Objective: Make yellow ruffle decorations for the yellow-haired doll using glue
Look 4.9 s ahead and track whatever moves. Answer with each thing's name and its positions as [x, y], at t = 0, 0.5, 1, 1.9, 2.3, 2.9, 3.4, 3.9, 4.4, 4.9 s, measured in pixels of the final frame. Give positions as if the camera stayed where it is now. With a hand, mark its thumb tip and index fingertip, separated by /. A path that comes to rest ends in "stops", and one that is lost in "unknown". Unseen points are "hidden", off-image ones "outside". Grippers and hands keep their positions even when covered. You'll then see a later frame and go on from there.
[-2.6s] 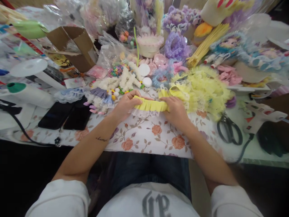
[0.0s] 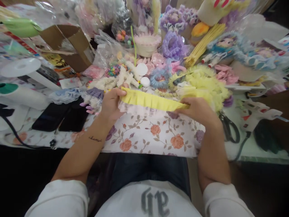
yellow pleated ribbon with white lace: [151, 102] [159, 108] [161, 110] [156, 109] [157, 111] [156, 112] [154, 114] [154, 116] stops
left hand: [129, 95]/[125, 94] [145, 105]/[142, 102] [147, 106]/[143, 103] [151, 106]/[145, 103] [152, 114]/[149, 107] [153, 115]/[151, 111] [154, 115]/[152, 113] [155, 118]/[152, 113] [154, 118]/[151, 114] [151, 114]/[149, 112]
right hand: [174, 109]/[179, 107] [186, 114]/[183, 101] [192, 110]/[191, 101] [162, 113]/[166, 114] [164, 111]/[168, 115] [163, 107]/[160, 110] [158, 108]/[156, 110] [157, 109]/[153, 112] [155, 110]/[158, 114] [161, 114]/[158, 114]

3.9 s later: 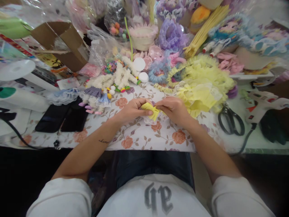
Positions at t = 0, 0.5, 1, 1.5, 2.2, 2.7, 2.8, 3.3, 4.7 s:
yellow pleated ribbon with white lace: [154, 113] [154, 113] [154, 113] [155, 106] [158, 115] [156, 105] [155, 104] [153, 104] [155, 108]
left hand: [155, 114]/[151, 110] [153, 114]/[150, 110] [150, 110]/[148, 108] [142, 99]/[142, 99] [152, 111]/[150, 110] [150, 103]/[148, 102] [150, 102]/[147, 101] [151, 104]/[147, 103] [155, 108]/[149, 105]
right hand: [157, 105]/[153, 109] [154, 106]/[158, 110] [161, 110]/[158, 110] [164, 112]/[165, 110] [159, 103]/[160, 104] [163, 100]/[159, 102] [162, 103]/[157, 104] [151, 107]/[154, 106] [155, 107]/[155, 108]

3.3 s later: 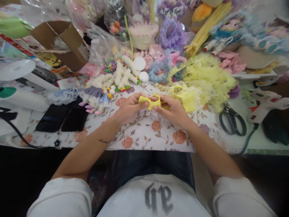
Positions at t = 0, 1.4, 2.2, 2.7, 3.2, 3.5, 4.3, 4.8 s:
yellow pleated ribbon with white lace: [153, 104] [155, 108] [156, 114] [153, 108] [152, 110] [153, 107] [154, 108] [156, 107]
left hand: [151, 104]/[148, 102] [155, 108]/[150, 104] [155, 112]/[154, 107] [150, 107]/[142, 109] [152, 109]/[145, 110] [151, 106]/[146, 105] [153, 107]/[150, 105] [154, 107]/[152, 100]
right hand: [151, 106]/[154, 106] [155, 106]/[155, 108] [155, 111]/[155, 113] [162, 98]/[158, 97] [157, 106]/[156, 107] [156, 107]/[159, 105] [154, 109]/[153, 105] [158, 104]/[159, 105]

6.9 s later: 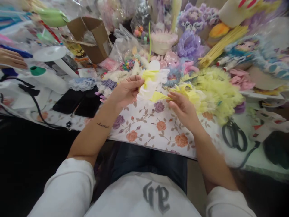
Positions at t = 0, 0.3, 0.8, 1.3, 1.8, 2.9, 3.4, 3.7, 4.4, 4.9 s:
yellow pleated ribbon with white lace: [155, 84] [157, 90] [159, 104] [162, 102] [163, 105] [162, 107] [161, 107] [160, 105] [164, 101] [162, 106]
left hand: [147, 82]/[142, 85] [149, 90]/[147, 87] [155, 102]/[154, 99] [158, 100]/[158, 99] [161, 104]/[160, 101] [160, 105]/[158, 104] [158, 106]/[158, 105] [156, 103]/[156, 102] [161, 102]/[159, 102] [163, 104]/[161, 103]
right hand: [170, 102]/[167, 94] [169, 104]/[166, 93] [175, 99]/[169, 91] [166, 102]/[170, 103] [166, 102]/[177, 110] [166, 103]/[169, 110] [166, 103]/[169, 110] [168, 100]/[165, 107] [165, 100]/[167, 98] [164, 103]/[164, 104]

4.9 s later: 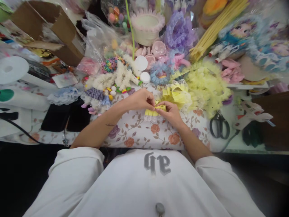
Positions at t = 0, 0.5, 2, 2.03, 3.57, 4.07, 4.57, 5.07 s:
yellow pleated ribbon with white lace: [154, 112] [155, 112] [160, 107] [159, 107] [153, 109] [148, 106] [144, 104] [141, 101]
white hot glue gun: [252, 113] [252, 113] [252, 113] [252, 113] [252, 113] [258, 116] [219, 112] [172, 107]
left hand: [154, 110]/[153, 108] [156, 110]/[154, 109] [159, 101]/[153, 94] [160, 103]/[152, 96] [153, 106]/[152, 104] unknown
right hand: [155, 109]/[156, 108] [156, 109]/[157, 108] [162, 103]/[163, 103] [162, 103]/[162, 102] [156, 113]/[156, 112] [252, 122]/[259, 122] unknown

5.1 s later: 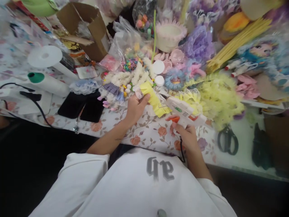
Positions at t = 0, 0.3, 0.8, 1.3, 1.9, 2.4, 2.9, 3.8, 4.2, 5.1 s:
white hot glue gun: [184, 113] [177, 112] [175, 113] [176, 113] [176, 113] [215, 117] outside [176, 116] [178, 115] [250, 130]
left hand: [152, 94]/[150, 95] [151, 96]/[147, 100] [152, 97]/[149, 101] [152, 97]/[149, 99] [152, 99]/[149, 100] [149, 95]/[147, 94] unknown
right hand: [171, 123]/[169, 119] [167, 121]/[165, 123] [166, 121]/[165, 126] [167, 121]/[167, 127] [167, 121]/[165, 121] [198, 124]/[194, 120] [252, 140]/[246, 135] [168, 126]/[164, 122] [170, 125]/[167, 122] [221, 133]/[216, 128]

